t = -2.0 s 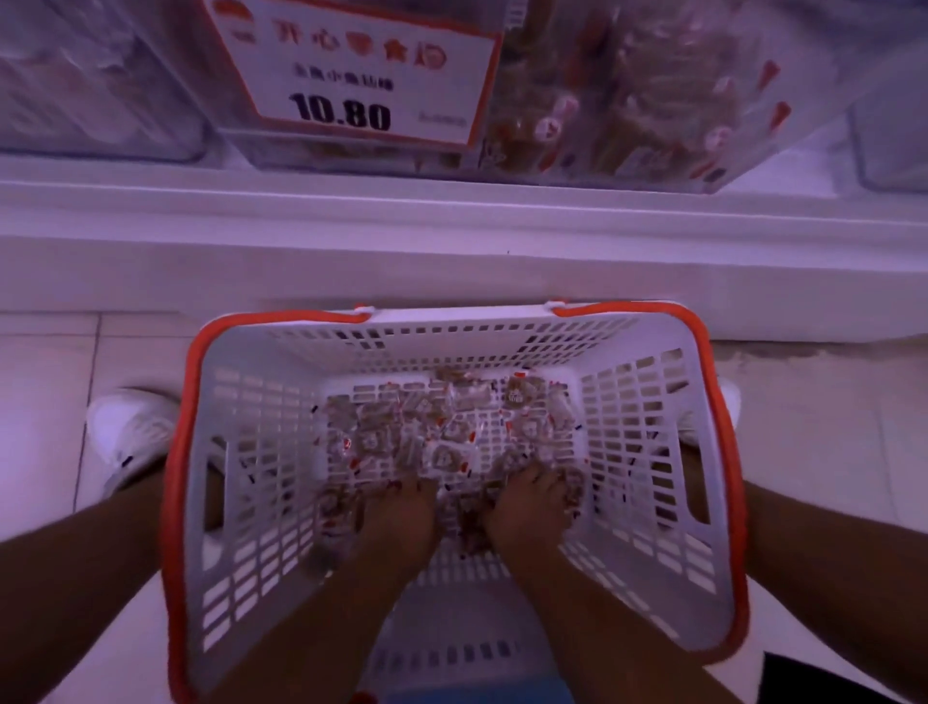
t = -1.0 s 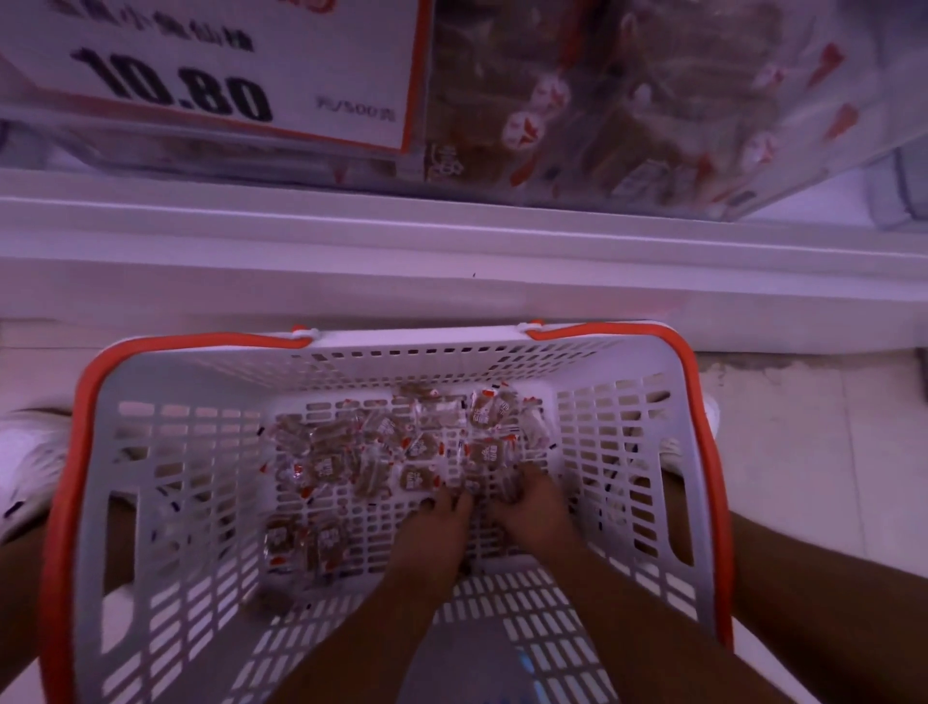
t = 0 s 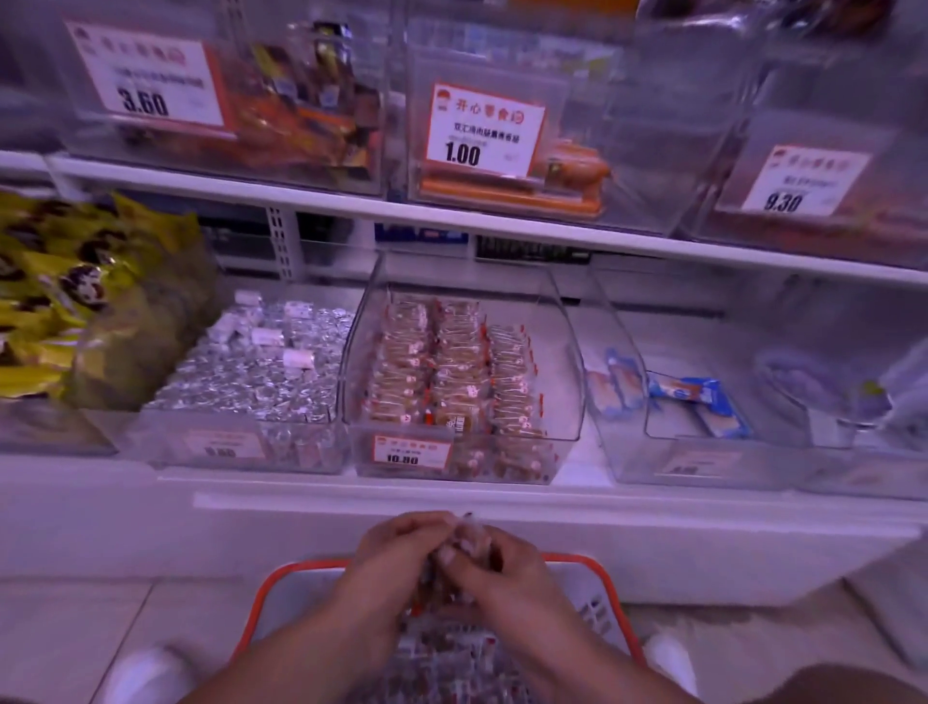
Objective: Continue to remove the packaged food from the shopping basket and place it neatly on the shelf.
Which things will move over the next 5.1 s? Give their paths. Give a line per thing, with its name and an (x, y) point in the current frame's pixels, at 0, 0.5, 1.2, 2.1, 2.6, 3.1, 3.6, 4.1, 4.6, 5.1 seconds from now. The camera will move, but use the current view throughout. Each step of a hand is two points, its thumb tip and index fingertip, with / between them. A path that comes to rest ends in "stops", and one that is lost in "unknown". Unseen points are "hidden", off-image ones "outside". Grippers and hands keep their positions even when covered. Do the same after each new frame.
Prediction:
bunch of clear-wrapped brown snacks: (461, 554) (476, 489) (461, 532) (454, 488) (506, 408) (450, 406) (459, 409) (456, 404) (460, 409) (464, 414)
clear-wrapped brown snack packet: (432, 578) (425, 503) (429, 508) (418, 484) (375, 468) hidden hidden hidden (451, 404) (513, 297)
left hand: (454, 528)/(460, 532) (435, 442)/(460, 463) (468, 484)/(458, 479) (455, 494)/(481, 419) (379, 427)/(406, 378) (381, 404)/(404, 392) (438, 451)/(473, 413) (426, 445)/(455, 402) (453, 363)/(461, 322) (510, 300)/(506, 294)
right hand: (437, 550)/(438, 548) (480, 481)/(467, 484) (457, 521)/(425, 501) (467, 487)/(426, 486) (500, 420)/(504, 413) (453, 426)/(447, 397) (477, 425)/(471, 422) (478, 419)/(477, 437) (462, 409)/(451, 404) (583, 357)/(581, 335)

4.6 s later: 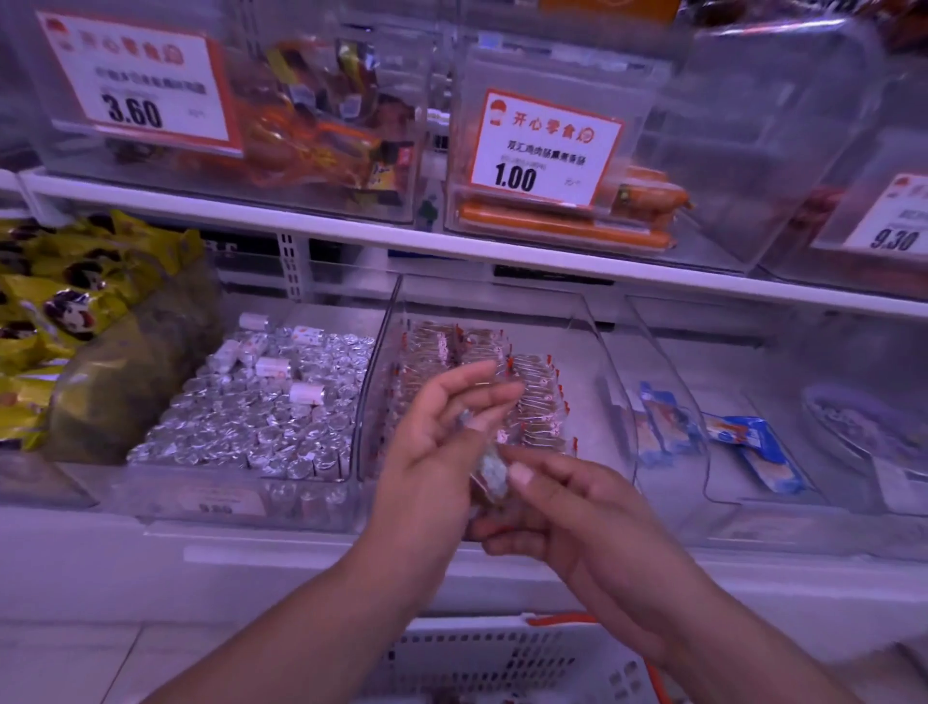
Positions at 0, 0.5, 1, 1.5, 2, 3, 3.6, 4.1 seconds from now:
clear-wrapped brown snack packet: (489, 472) (545, 329) (543, 350) (539, 347) (537, 346) (548, 346) hidden hidden
left hand: (491, 421)/(502, 373) (542, 332)/(536, 325) (521, 335)/(522, 328) (510, 332)/(510, 339) (519, 329)/(520, 334) (549, 324)/(544, 322) outside outside
right hand: (503, 480)/(486, 468) (633, 406)/(627, 378) (605, 436)/(599, 388) (606, 437)/(597, 386) (607, 438)/(597, 388) (631, 432)/(635, 384) outside outside

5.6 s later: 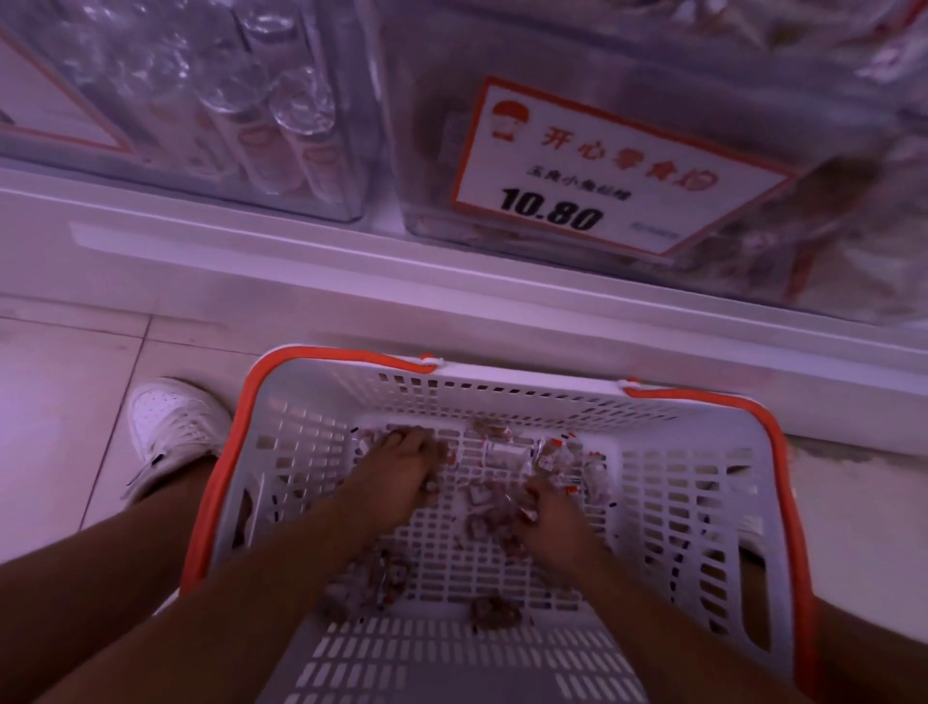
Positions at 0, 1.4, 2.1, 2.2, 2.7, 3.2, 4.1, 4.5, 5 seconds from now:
bunch of clear-wrapped brown snacks: (496, 515) (517, 542) (489, 582) (489, 583) (510, 509) (613, 523) hidden outside outside
left hand: (431, 488)/(435, 471) (471, 570)/(483, 545) (446, 622)/(452, 587) (449, 614)/(453, 591) (469, 510)/(461, 497) (594, 381)/(639, 434) unknown
right hand: (510, 514)/(515, 500) (556, 518)/(547, 484) (524, 597)/(525, 560) (515, 589)/(518, 548) (530, 525)/(531, 525) (625, 524)/(577, 477) unknown

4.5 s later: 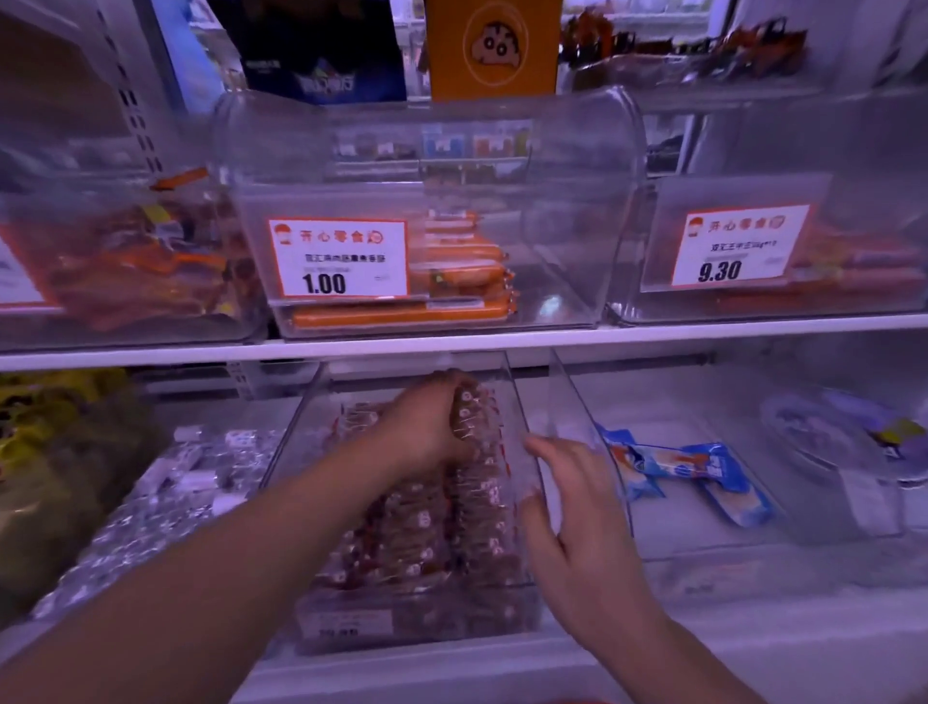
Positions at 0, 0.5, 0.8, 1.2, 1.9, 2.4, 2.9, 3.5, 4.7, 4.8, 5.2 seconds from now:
bunch of clear-wrapped brown snacks: (473, 417) (481, 432) (478, 435) (483, 429) (483, 424) (475, 432) stops
left hand: (481, 454)/(476, 391) (492, 457)/(489, 403) (475, 465)/(469, 399) (474, 452)/(477, 397) (492, 435)/(492, 404) (481, 446)/(482, 408) outside outside outside outside outside
right hand: (528, 484)/(514, 431) (509, 489)/(495, 444) (511, 502)/(497, 456) (507, 506)/(495, 461) (506, 515)/(493, 466) (506, 513)/(493, 465) outside outside outside outside outside

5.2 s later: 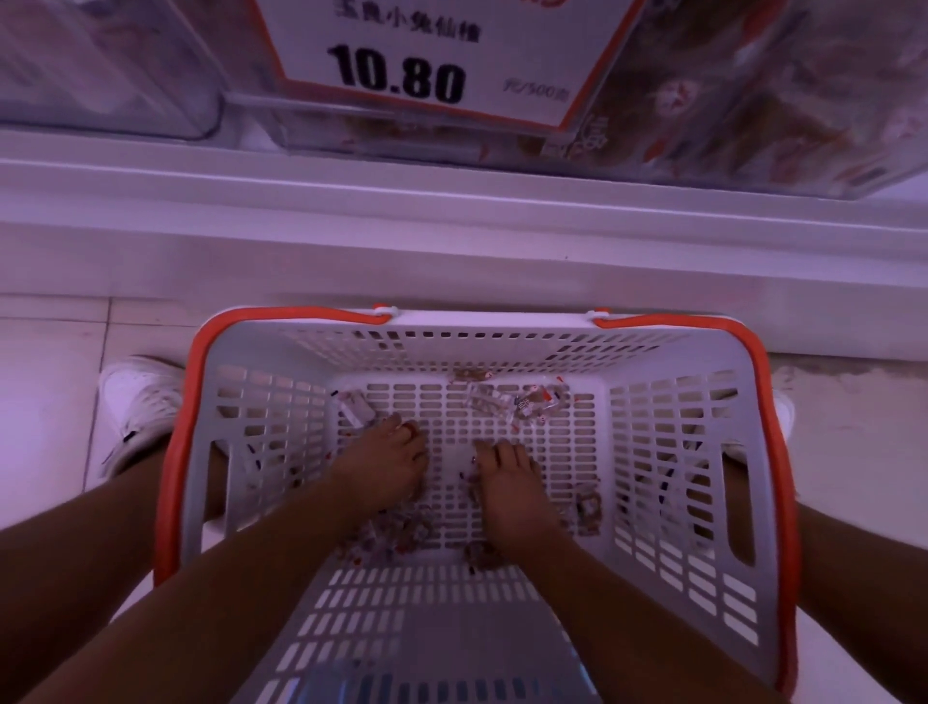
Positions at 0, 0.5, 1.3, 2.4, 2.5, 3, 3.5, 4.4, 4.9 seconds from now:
bunch of clear-wrapped brown snacks: (478, 482) (512, 459) (509, 525) (662, 667) (633, 672) (538, 484) hidden outside outside
left hand: (401, 467)/(397, 461) (396, 472)/(404, 452) (397, 528)/(395, 500) (554, 446)/(580, 470) (684, 610)/(554, 492) (610, 370)/(559, 356) unknown
right hand: (486, 488)/(484, 441) (519, 452)/(511, 453) (535, 534)/(515, 509) outside/(587, 549) outside/(580, 448) (605, 423)/(459, 409) unknown

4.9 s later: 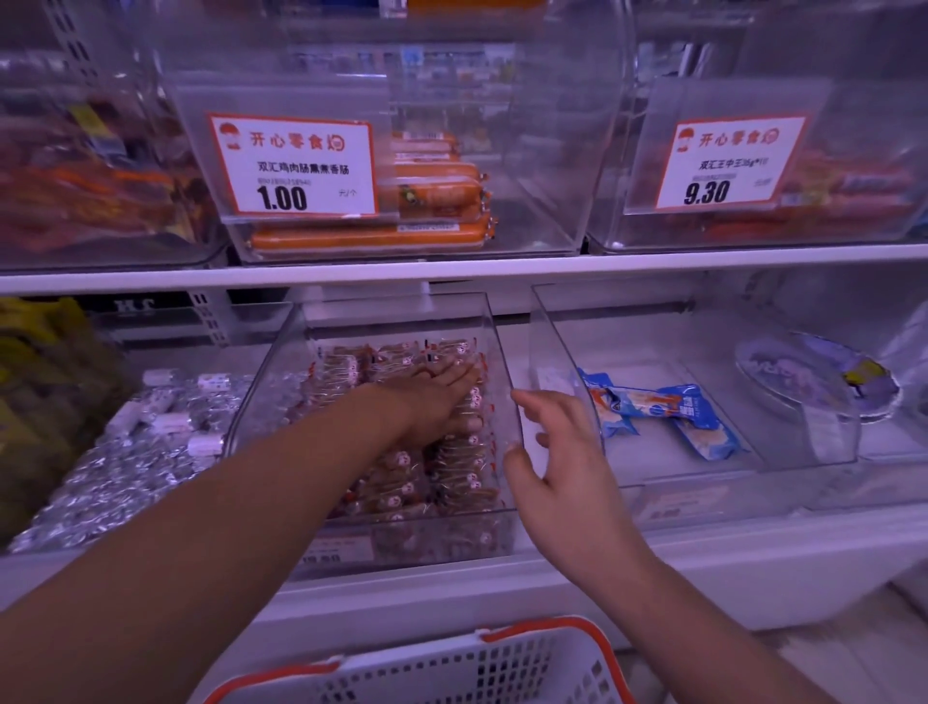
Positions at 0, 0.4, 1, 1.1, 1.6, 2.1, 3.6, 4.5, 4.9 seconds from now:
bunch of clear-wrapped brown snacks: (452, 399) (396, 389) (392, 402) stops
small bunch of clear-wrapped snacks: outside outside outside outside outside outside outside outside (420, 691)
left hand: (481, 422)/(479, 362) (440, 437)/(418, 380) (364, 660)/(390, 635) outside outside outside outside outside (353, 680)/outside
right hand: (511, 443)/(508, 389) (498, 469)/(502, 395) (508, 614)/(482, 608) outside outside outside outside outside outside/(420, 684)

